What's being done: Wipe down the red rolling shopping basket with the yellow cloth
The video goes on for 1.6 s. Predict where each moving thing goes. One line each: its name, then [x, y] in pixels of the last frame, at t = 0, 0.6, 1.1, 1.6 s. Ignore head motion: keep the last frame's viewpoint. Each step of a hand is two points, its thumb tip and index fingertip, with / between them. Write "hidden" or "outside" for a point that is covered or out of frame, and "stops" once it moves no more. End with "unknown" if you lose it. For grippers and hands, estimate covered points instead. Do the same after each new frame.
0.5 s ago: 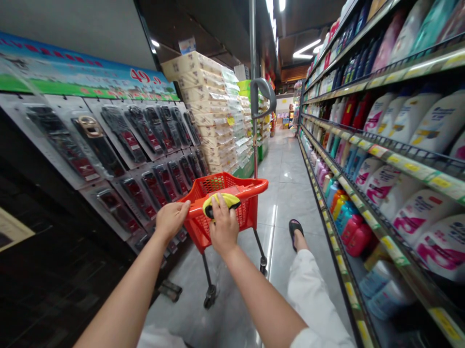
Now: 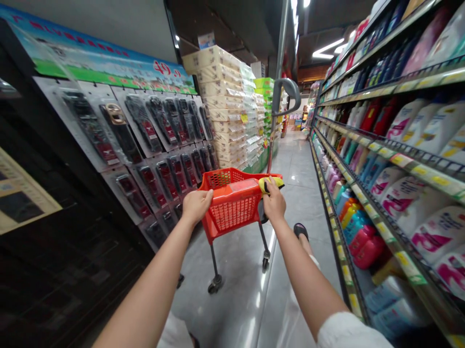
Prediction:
red rolling shopping basket: [234, 203] [234, 199] [236, 202] [244, 199]
yellow and black cloth: [270, 186] [257, 189] [268, 189] [229, 201]
right hand: [266, 196]/[263, 178] [258, 201]/[253, 182] [261, 200]/[266, 180] [227, 214]/[219, 195]

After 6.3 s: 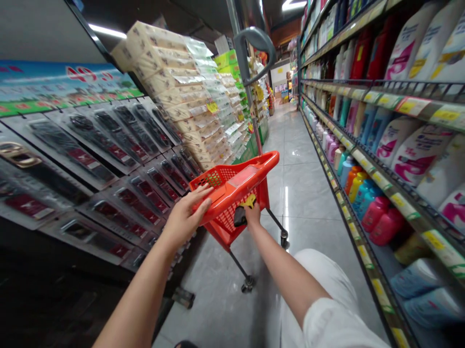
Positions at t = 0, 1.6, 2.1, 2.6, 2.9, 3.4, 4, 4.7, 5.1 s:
red rolling shopping basket: [232, 201] [227, 198] [230, 197] [226, 198] [218, 200] [215, 211] [212, 217] [217, 210] [205, 218]
yellow and black cloth: hidden [232, 254] [244, 231] [212, 226] [231, 226] [257, 178] [254, 175] [264, 165] [219, 214]
left hand: [217, 202]/[219, 190] [215, 207]/[222, 202] [214, 208]/[222, 203] [195, 200]/[217, 200] [193, 199]/[218, 199] [186, 208]/[215, 211] [178, 212]/[216, 213] [182, 207]/[219, 210] [168, 211]/[212, 200]

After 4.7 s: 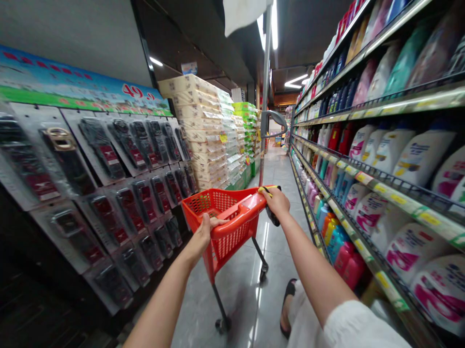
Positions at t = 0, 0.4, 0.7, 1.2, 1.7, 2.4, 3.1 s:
red rolling shopping basket: [225, 224] [220, 226] [219, 231] [220, 232] [221, 230] [215, 233] [221, 242]
yellow and black cloth: [267, 195] [231, 225] [248, 214] [252, 213] [252, 218] [278, 212] [243, 233]
left hand: [208, 213]/[229, 223] [197, 214]/[225, 214] [198, 214]/[229, 214] [192, 217]/[214, 217] [210, 222]/[223, 219] [240, 229]/[240, 220] [228, 256]/[219, 260]
right hand: [265, 190]/[264, 191] [232, 229]/[226, 219] [248, 219]/[243, 210] [253, 215]/[248, 209] [254, 221]/[248, 214] [276, 214]/[272, 209] [237, 238]/[235, 233]

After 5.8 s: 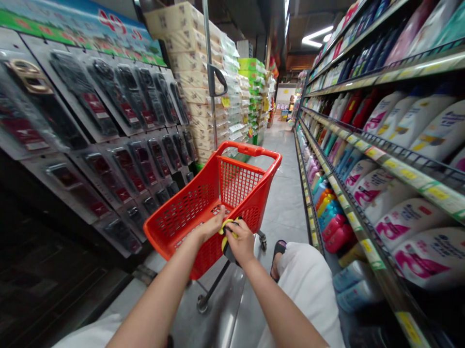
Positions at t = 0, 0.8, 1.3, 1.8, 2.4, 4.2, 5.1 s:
red rolling shopping basket: [216, 208] [214, 208] [214, 208] [208, 213] [199, 232] [211, 235] [209, 228]
yellow and black cloth: [228, 232] [265, 193] [255, 205] [242, 208] [248, 192] [218, 181] [182, 154]
right hand: [229, 229]/[225, 225] [266, 197]/[266, 189] [256, 204]/[257, 199] [244, 214]/[241, 203] [247, 194]/[246, 190] [221, 187]/[216, 184] [186, 159]/[182, 159]

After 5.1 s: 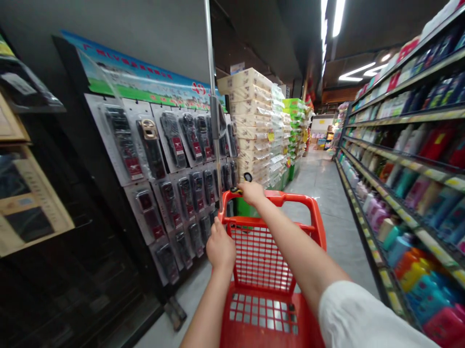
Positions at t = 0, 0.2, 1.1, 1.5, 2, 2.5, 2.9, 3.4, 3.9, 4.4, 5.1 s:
red rolling shopping basket: [267, 280] [268, 281] [269, 286] [270, 289] [263, 296] [268, 303] [267, 306] [267, 311] [265, 299] [266, 289] [265, 286]
yellow and black cloth: [240, 186] [228, 185] [272, 189] [306, 202] [272, 208] [236, 207] [307, 206] [309, 266] [298, 196] [229, 189] [217, 178]
right hand: [244, 190]/[239, 190] [228, 195]/[223, 196] [286, 199]/[269, 197] [306, 221]/[298, 220] [276, 224]/[263, 216] [237, 223]/[225, 215] [303, 220]/[302, 226] [325, 289]/[317, 292] [302, 197]/[293, 189] [230, 197]/[225, 195] [219, 175]/[212, 166]

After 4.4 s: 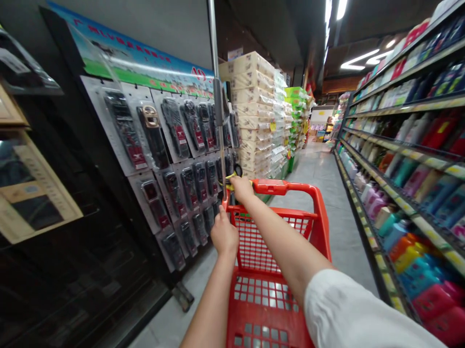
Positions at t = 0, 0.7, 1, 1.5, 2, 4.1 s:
red rolling shopping basket: [272, 271] [271, 268] [269, 269] [268, 278] [269, 288] [281, 283]
yellow and black cloth: [233, 178] [223, 166] [223, 175] [227, 240] [232, 247] [240, 266]
left hand: [226, 223]/[220, 206] [224, 225]/[221, 207] [224, 222]/[218, 209] [204, 217]/[222, 213] [202, 219]/[224, 213] [234, 228]/[236, 220]
right hand: [234, 186]/[229, 184] [226, 162]/[217, 154] [216, 172]/[217, 164] [220, 230]/[221, 228] [225, 236]/[224, 233] [236, 264]/[232, 251]

